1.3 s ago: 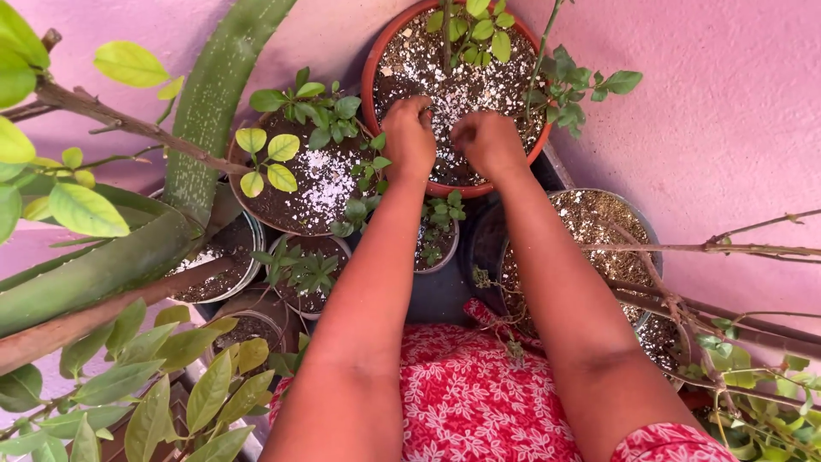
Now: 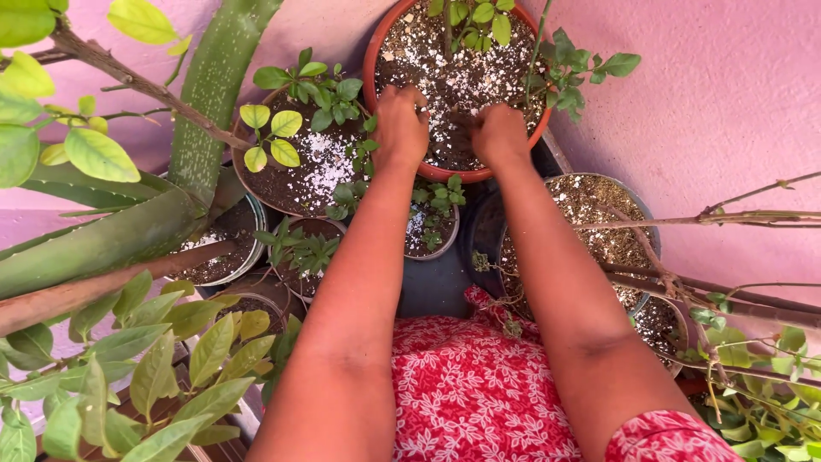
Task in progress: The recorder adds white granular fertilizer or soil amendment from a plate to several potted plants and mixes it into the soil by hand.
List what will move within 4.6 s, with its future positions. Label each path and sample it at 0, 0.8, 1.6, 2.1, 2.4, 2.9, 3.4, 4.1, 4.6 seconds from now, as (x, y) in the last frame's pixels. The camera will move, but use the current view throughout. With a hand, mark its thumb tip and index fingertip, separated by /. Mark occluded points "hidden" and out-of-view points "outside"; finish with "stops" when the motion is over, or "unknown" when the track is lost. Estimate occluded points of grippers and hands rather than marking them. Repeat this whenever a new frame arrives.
potting soil with white granules: (454, 103) (433, 91) (425, 97) (426, 86) (427, 96) (424, 101) (471, 93) stops
left hand: (419, 115)/(421, 102) (360, 102)/(353, 63) (391, 107)/(388, 70) (401, 116)/(400, 75) (398, 115)/(400, 73) (394, 114)/(395, 76) (400, 72)/(428, 84) (406, 21)/(462, 20) (369, 24)/(422, 7)
right hand: (486, 126)/(484, 119) (382, 99)/(365, 68) (455, 55)/(456, 46) (424, 152)/(430, 95) (456, 98)/(449, 81) (446, 117)/(448, 91) (481, 79)/(480, 71) (430, 69)/(431, 26) (430, 49)/(411, 54)

